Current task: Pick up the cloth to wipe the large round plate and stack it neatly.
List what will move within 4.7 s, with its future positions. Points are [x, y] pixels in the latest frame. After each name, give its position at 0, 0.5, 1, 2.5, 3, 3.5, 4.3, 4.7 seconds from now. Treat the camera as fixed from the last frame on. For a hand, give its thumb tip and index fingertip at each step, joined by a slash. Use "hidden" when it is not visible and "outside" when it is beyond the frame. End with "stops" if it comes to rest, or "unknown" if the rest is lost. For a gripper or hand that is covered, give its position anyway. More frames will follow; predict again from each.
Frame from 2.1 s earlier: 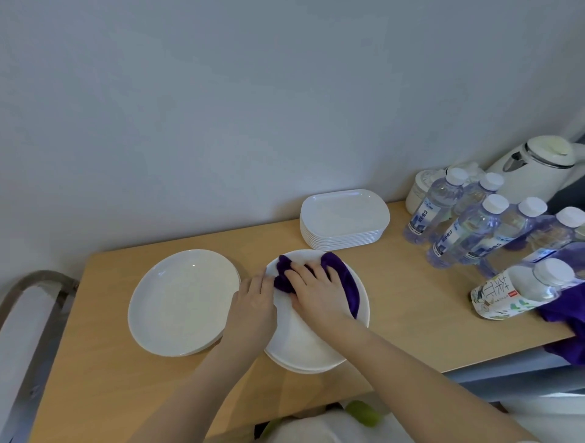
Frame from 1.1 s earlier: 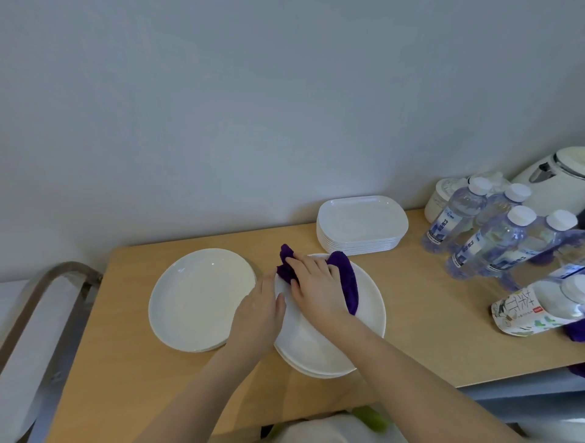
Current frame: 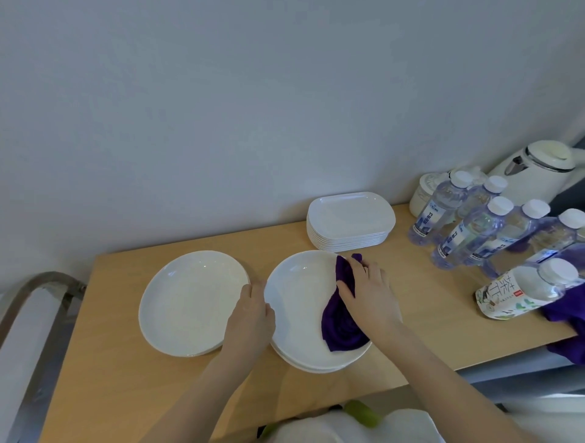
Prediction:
small purple cloth: [342, 309] [327, 319] [303, 305] [358, 258] [395, 313] [411, 311] stops
left hand: [264, 301]/[265, 282] [265, 297]/[268, 280] [263, 291]/[265, 290] [262, 300]/[262, 277] [304, 316]/[307, 291] [306, 302]/[308, 279] [162, 314]/[154, 292] [156, 320]/[141, 309]
right hand: [340, 280]/[349, 255] [323, 322]/[340, 290] [275, 317]/[277, 293] [367, 265]/[359, 247] [400, 299]/[397, 281] [350, 261]/[350, 243] [221, 294]/[217, 279] [236, 284]/[235, 259]

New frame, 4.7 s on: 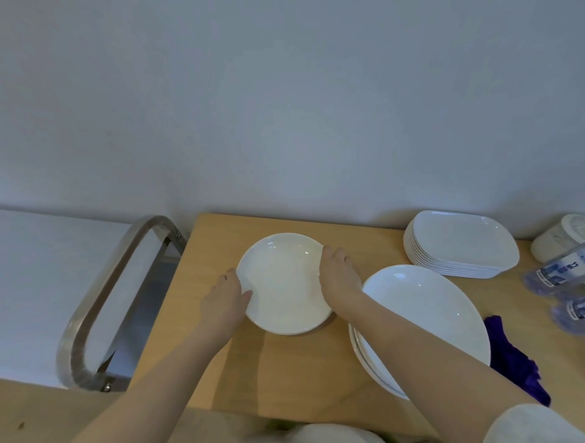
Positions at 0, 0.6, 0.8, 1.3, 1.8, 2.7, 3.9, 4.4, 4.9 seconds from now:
small purple cloth: [514, 362] [514, 362] [514, 362] [514, 362] [514, 362] [514, 362] [498, 362] [465, 296] [415, 298]
large round white plate: [285, 283] [284, 281] [284, 275] [311, 257] [390, 287] [422, 329] [426, 333] stops
left hand: [248, 288]/[235, 273] [240, 282]/[236, 269] [239, 272]/[239, 255] [261, 253]/[261, 235] [331, 275]/[334, 253] [358, 301]/[362, 275] [375, 313]/[385, 284] [379, 294]/[387, 268] [373, 288]/[385, 266]
right hand: [323, 276]/[328, 252] [331, 271]/[331, 258] [335, 266]/[333, 256] [373, 251]/[360, 241] [462, 287]/[442, 271] [485, 341]/[472, 336] [505, 354]/[501, 326] [473, 293]/[471, 259] [414, 299]/[416, 274]

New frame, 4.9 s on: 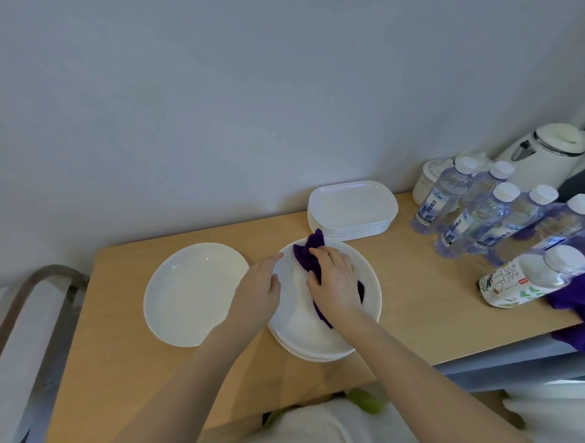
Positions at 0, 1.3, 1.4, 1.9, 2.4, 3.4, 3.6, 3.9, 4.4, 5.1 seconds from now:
small purple cloth: [315, 269] [321, 263] [312, 266] [341, 259] [332, 319] [355, 267] [350, 263] [323, 273] [342, 258] [322, 333]
left hand: [273, 272]/[281, 249] [277, 283]/[283, 262] [279, 283]/[283, 259] [272, 293]/[285, 264] [272, 279]/[276, 256] [273, 283]/[277, 255] [288, 284]/[280, 262] [295, 283]/[282, 254] [293, 283]/[277, 254] [287, 286]/[280, 265]
right hand: [313, 271]/[311, 248] [314, 270]/[304, 253] [302, 276]/[292, 259] [330, 268]/[314, 245] [328, 335]/[302, 324] [347, 274]/[337, 246] [327, 265]/[317, 239] [293, 286]/[284, 260] [325, 268]/[311, 242] [301, 328]/[286, 314]

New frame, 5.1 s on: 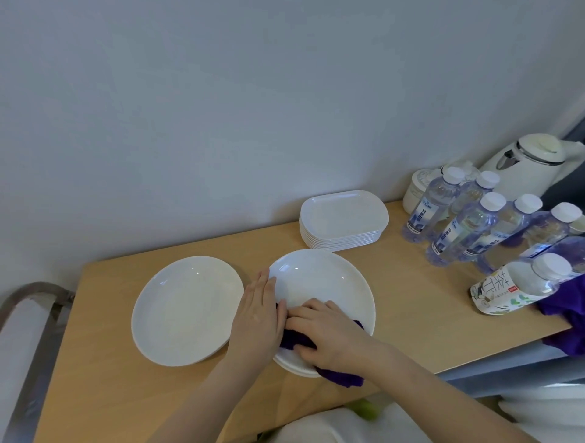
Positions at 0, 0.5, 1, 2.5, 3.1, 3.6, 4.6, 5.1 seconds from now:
small purple cloth: [315, 347] [322, 298] [319, 325] [385, 301] [400, 314] stops
large round white plate: [187, 311] [187, 311] [187, 311] [187, 311] [187, 311] [187, 311] [190, 311] [173, 300]
left hand: [280, 299]/[272, 278] [283, 295]/[273, 270] [291, 300]/[273, 273] [273, 300]/[273, 272] [265, 302]/[262, 284] [164, 330]/[151, 320] [144, 332]/[143, 324] [122, 326]/[122, 312]
right hand: [294, 342]/[279, 328] [292, 288]/[283, 268] [306, 341]/[281, 331] [384, 280]/[381, 260] [361, 242]/[354, 228] [220, 290]/[211, 270] [223, 292]/[232, 269] [212, 272]/[220, 253]

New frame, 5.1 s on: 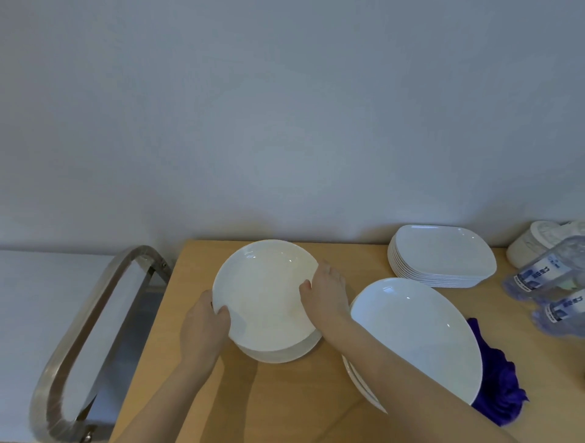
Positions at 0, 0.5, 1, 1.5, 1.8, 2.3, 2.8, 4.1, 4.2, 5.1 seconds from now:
small purple cloth: [498, 376] [498, 376] [498, 376] [498, 376] [498, 376] [498, 376] [476, 375] [414, 342] [425, 338] [372, 291]
large round white plate: [268, 295] [329, 283] [398, 311] [412, 328] [409, 336] [409, 342] [416, 346] stops
left hand: [222, 307]/[222, 293] [275, 284]/[280, 281] [336, 293]/[341, 297] [349, 310]/[353, 312] [348, 313]/[349, 307] [349, 320]/[349, 312] [359, 306]/[354, 288] [357, 312]/[364, 286] [352, 313]/[363, 287] [369, 293]/[368, 279]
right hand: [310, 278]/[317, 260] [383, 267]/[382, 260] [460, 304]/[454, 293] [473, 320]/[469, 310] [470, 331]/[467, 324] [474, 332]/[473, 330] [489, 339]/[484, 326] [424, 368]/[422, 333] [436, 360]/[435, 326] [378, 297]/[380, 268]

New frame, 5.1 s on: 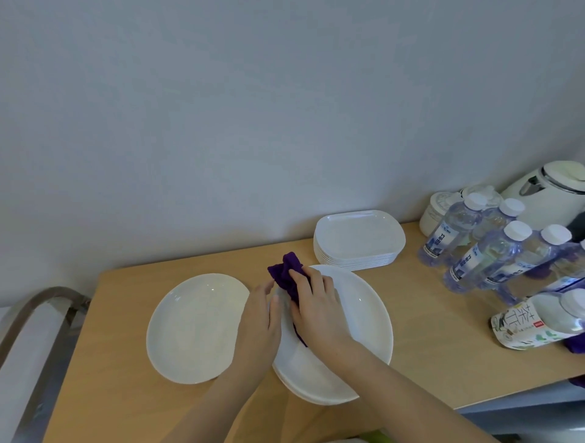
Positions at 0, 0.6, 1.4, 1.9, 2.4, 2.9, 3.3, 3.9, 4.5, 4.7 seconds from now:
small purple cloth: [292, 288] [290, 329] [358, 287] [318, 287] [355, 311] [346, 354] [315, 348] [357, 304] [309, 292] [313, 288]
left hand: [278, 293]/[280, 278] [268, 291]/[272, 278] [267, 299]/[278, 280] [273, 298]/[282, 279] [273, 298]/[281, 285] [272, 299]/[280, 287] [270, 300]/[281, 289] [271, 301]/[283, 290] [270, 309]/[272, 278] [270, 310]/[275, 283]
right hand: [294, 293]/[293, 265] [295, 348]/[279, 328] [365, 296]/[345, 278] [312, 315]/[294, 294] [354, 301]/[344, 283] [340, 366]/[315, 361] [301, 360]/[278, 346] [365, 302]/[342, 287] [303, 317]/[283, 299] [307, 308]/[290, 286]

